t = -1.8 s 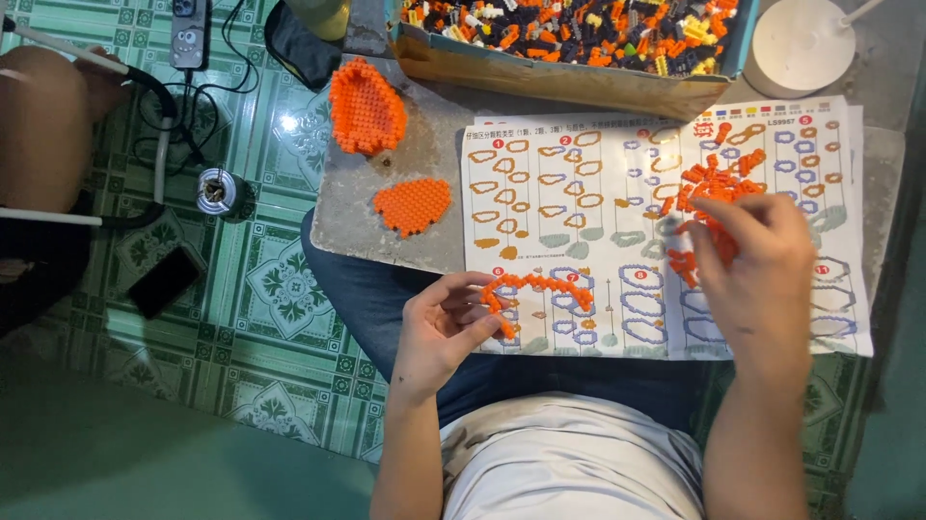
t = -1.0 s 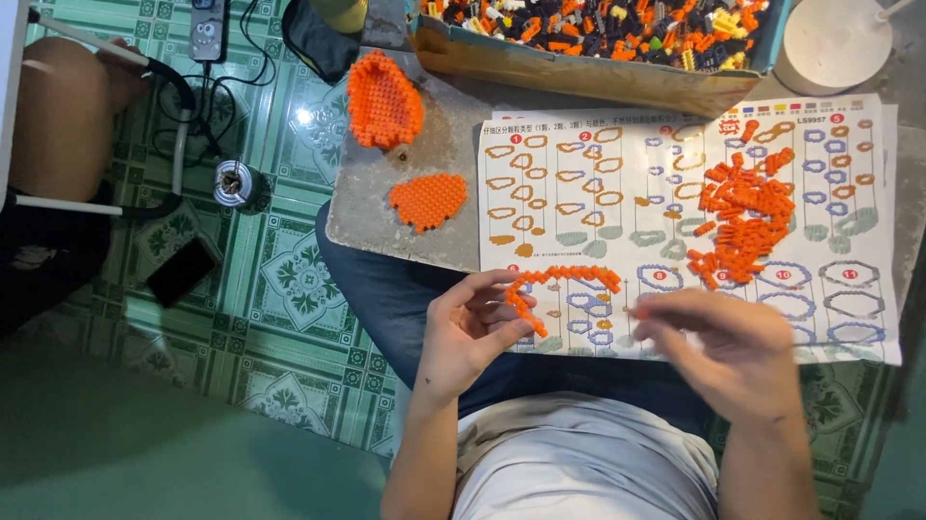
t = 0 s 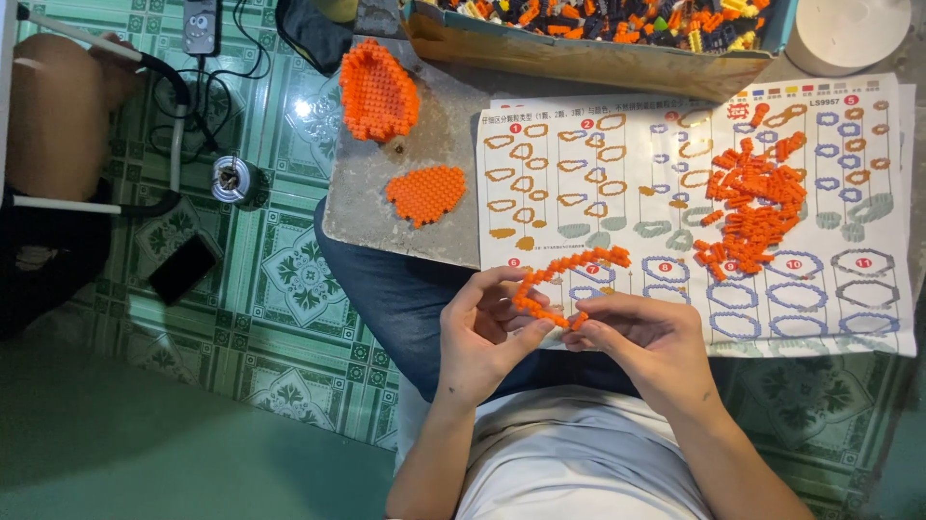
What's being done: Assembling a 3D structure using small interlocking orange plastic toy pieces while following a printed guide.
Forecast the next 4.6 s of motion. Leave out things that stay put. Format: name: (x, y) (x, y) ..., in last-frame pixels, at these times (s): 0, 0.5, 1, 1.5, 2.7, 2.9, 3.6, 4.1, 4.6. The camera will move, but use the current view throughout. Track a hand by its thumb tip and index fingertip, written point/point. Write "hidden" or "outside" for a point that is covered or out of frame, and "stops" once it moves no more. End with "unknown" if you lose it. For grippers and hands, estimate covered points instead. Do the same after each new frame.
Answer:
curved chain of orange blocks: (558, 282) (558, 279) (557, 278) (561, 285) (573, 297) (573, 297) (578, 289) (591, 293) (578, 276)
left hand: (552, 329)/(528, 277) (554, 332)/(535, 287) (553, 334)/(539, 300) (554, 337)/(542, 306) (557, 339)/(547, 311) (556, 337)/(547, 307) (566, 336)/(565, 309) (574, 334)/(576, 313) (569, 324)/(570, 306)
right hand: (582, 331)/(578, 306) (581, 329)/(577, 306) (576, 331)/(575, 310) (572, 332)/(574, 316) (578, 334)/(583, 321) (581, 336)/(585, 317) (587, 344)/(593, 322) (593, 344)/(599, 322) (730, 230)/(731, 206)

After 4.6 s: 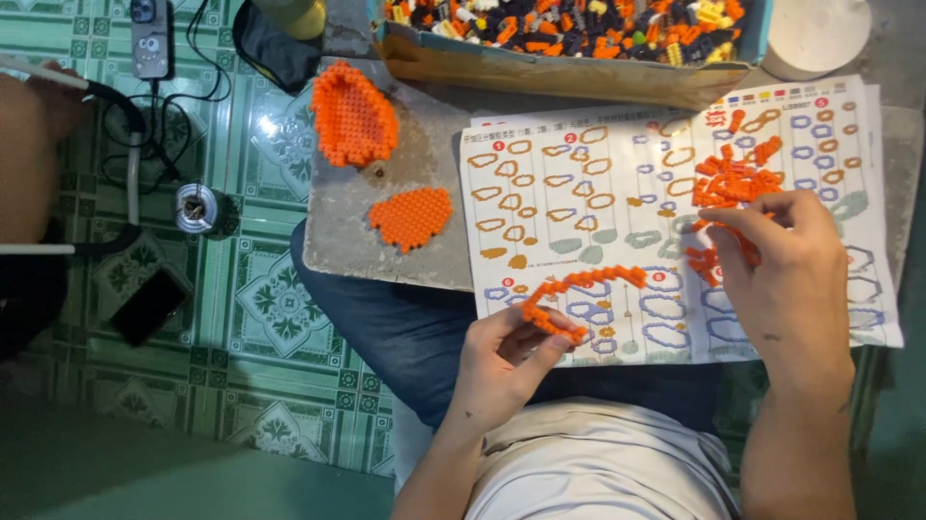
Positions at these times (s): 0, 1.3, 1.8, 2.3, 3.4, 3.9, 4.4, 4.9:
right hand: (716, 238)/(715, 215) (605, 343)/(604, 319) (588, 339)/(591, 317) (590, 341)/(591, 318) (582, 346)/(585, 326) stops

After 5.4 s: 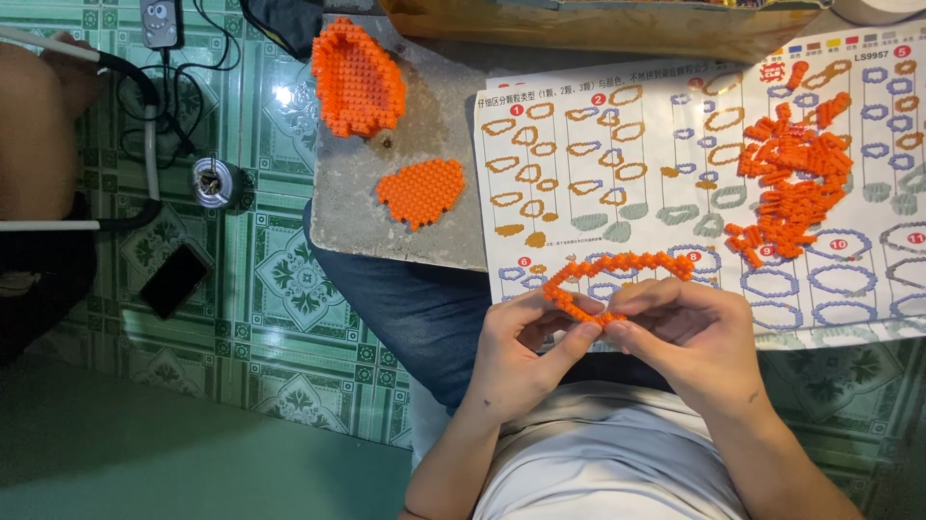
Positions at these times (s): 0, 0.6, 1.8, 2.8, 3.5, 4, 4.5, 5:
curved chain of orange blocks: (603, 282) (606, 298) (611, 290) (590, 289) (585, 298) (594, 304) (595, 307) (586, 312)
small orange block: hidden hidden (740, 242) (637, 335) (624, 325) (626, 327) (626, 332) hidden
left hand: (591, 335)/(595, 310) (599, 344)/(602, 319) (608, 354)/(607, 328) (610, 352)/(605, 319) (613, 348)/(608, 321) (609, 350)/(611, 324) (610, 356)/(607, 329) (601, 358)/(596, 334)
right hand: (618, 337)/(627, 315) (640, 347)/(632, 318) (754, 260)/(763, 229) (647, 341)/(645, 323) (634, 335)/(631, 318) (636, 344)/(639, 319) (634, 350)/(638, 331) (625, 354)/(623, 329)

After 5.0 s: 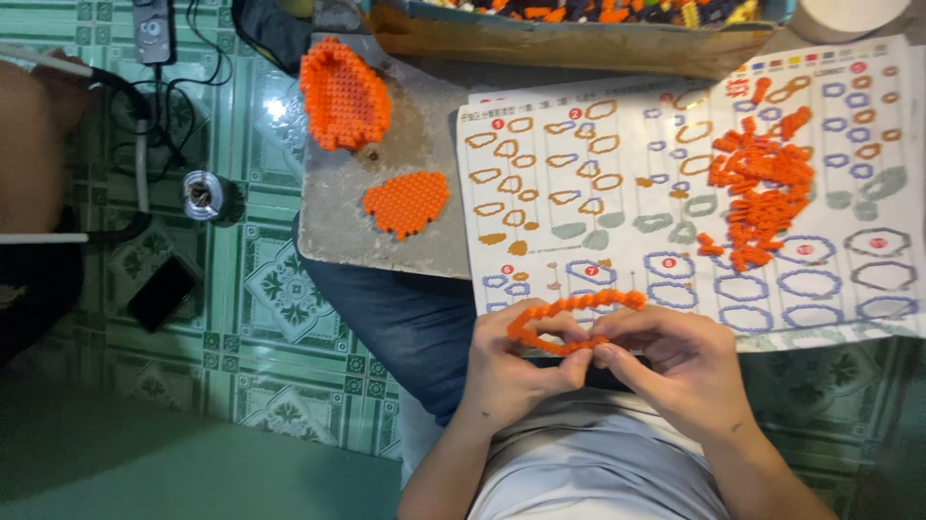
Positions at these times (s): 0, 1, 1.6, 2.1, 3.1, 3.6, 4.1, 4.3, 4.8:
curved chain of orange blocks: (569, 319) (578, 305) (582, 315) (582, 315) (580, 317) (581, 321) (587, 321) (588, 319) (592, 316)
left hand: (583, 364)/(577, 340) (592, 361)/(594, 339) (593, 369)/(600, 344) (592, 369)/(600, 344) (593, 371)/(600, 345) (587, 366)/(596, 339) (590, 366)/(594, 341) (594, 365)/(597, 337) (597, 363)/(605, 338)
right hand: (607, 360)/(605, 336) (659, 339)/(665, 336) (625, 353)/(630, 347) (626, 354)/(628, 347) (626, 359)/(623, 349) (623, 357)/(624, 345) (626, 360)/(625, 345) (628, 356)/(626, 337) (631, 349)/(625, 336)

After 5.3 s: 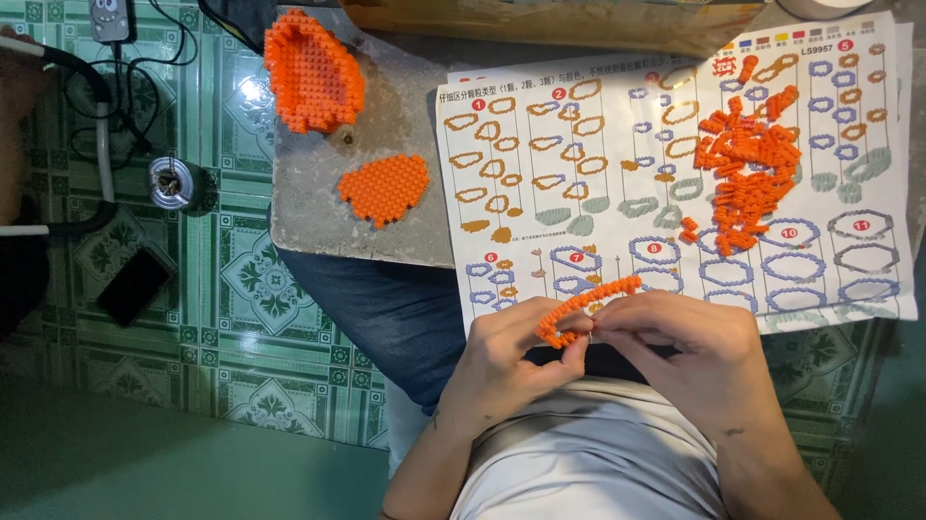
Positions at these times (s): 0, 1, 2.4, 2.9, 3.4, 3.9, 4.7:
curved chain of orange blocks: (579, 309) (549, 290) (556, 297) (547, 292) (549, 293) (554, 296) (555, 300)
left hand: (576, 350)/(582, 321) (561, 343)/(553, 331) (572, 351)/(574, 324) (567, 344)/(570, 319) stops
right hand: (609, 339)/(604, 325) (712, 185)/(734, 154) (619, 331)/(622, 302) (613, 327)/(613, 297) (609, 326)/(612, 297) (608, 326)/(611, 302) (606, 335)/(616, 307)

